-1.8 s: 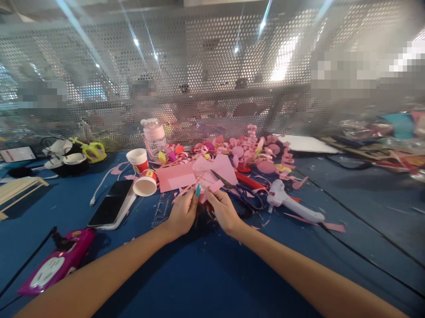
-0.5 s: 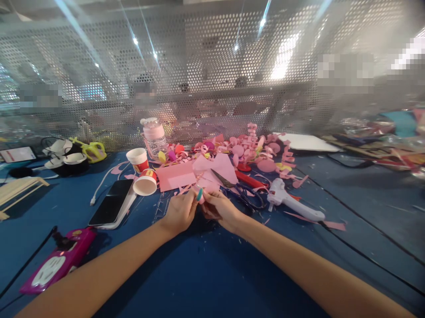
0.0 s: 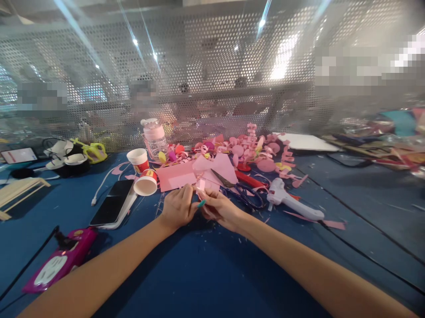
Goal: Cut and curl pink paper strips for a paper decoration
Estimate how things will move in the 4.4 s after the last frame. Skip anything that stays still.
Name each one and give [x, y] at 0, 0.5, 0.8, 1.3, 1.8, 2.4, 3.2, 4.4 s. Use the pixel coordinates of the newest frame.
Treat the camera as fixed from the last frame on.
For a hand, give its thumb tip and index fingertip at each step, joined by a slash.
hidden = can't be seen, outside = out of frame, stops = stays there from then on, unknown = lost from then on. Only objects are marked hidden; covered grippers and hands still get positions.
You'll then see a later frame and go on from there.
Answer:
small pink paper strip: [201, 190] [201, 195] [201, 197] [200, 194] [201, 194] [200, 195] [201, 198] [201, 194]
left hand: [200, 199]/[197, 195] [199, 196]/[201, 203] [198, 195]/[200, 205] [201, 202]/[199, 201] [198, 199]/[198, 201] [195, 195]/[198, 199] [196, 198]/[198, 204] [203, 203]/[198, 203]

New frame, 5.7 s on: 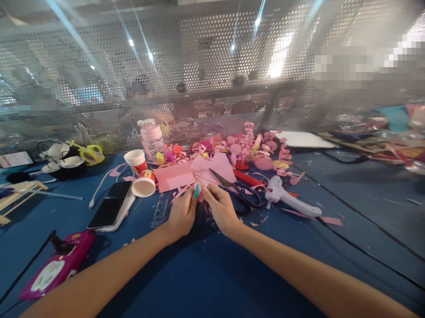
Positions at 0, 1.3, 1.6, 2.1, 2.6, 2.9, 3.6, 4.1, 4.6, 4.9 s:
left hand: [197, 194]/[200, 198] [197, 202]/[198, 197] [200, 206]/[200, 193] [200, 204]/[206, 195] [201, 202]/[202, 187] [200, 200]/[196, 182] [201, 200]/[196, 183] [203, 201]/[196, 183] [203, 202]/[197, 185] [204, 201]/[196, 180]
right hand: [200, 186]/[207, 201] [195, 194]/[202, 206] [196, 189]/[202, 199] [201, 190]/[200, 202] [203, 186]/[201, 201] [206, 185]/[201, 199] [197, 188]/[200, 200] stops

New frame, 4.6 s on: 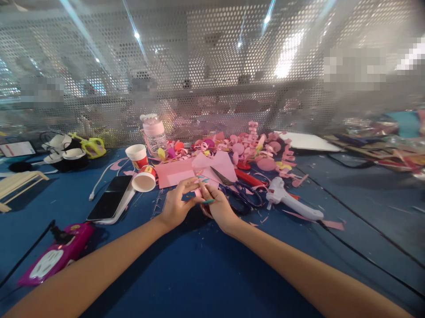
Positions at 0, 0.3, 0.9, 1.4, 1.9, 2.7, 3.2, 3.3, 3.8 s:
left hand: [204, 199]/[198, 182] [205, 199]/[197, 177] [205, 199]/[197, 178] [204, 197]/[199, 178] [201, 192]/[198, 176] [202, 194]/[206, 188] [201, 195]/[202, 178] stops

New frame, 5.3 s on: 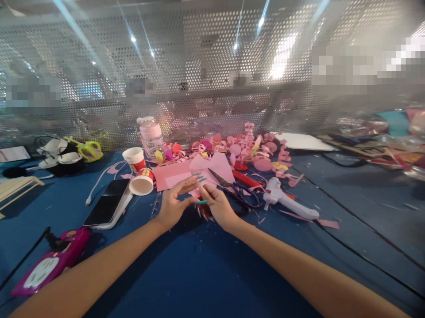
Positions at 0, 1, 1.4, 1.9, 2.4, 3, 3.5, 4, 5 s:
left hand: [200, 198]/[195, 177] [191, 186]/[195, 191] [192, 189]/[195, 197] [192, 193]/[196, 196] [193, 192]/[197, 200] [193, 194]/[198, 198] [192, 193]/[195, 203] [192, 192]/[196, 198] [192, 192]/[195, 202]
right hand: [199, 187]/[202, 198] [195, 189]/[199, 203] [197, 188]/[199, 202] [196, 193]/[200, 206] stops

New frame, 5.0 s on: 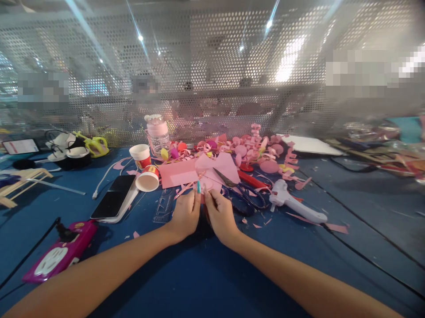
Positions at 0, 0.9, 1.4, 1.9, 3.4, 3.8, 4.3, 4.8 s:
small pink paper strip: [203, 196] [204, 197] [207, 196] [203, 196] [204, 201] [205, 202] stops
left hand: [199, 190]/[202, 201] [199, 189]/[202, 202] [201, 193]/[205, 190] [198, 192]/[205, 196] [197, 195]/[204, 202] [198, 197]/[204, 203] [200, 198]/[205, 205] [201, 199]/[206, 203]

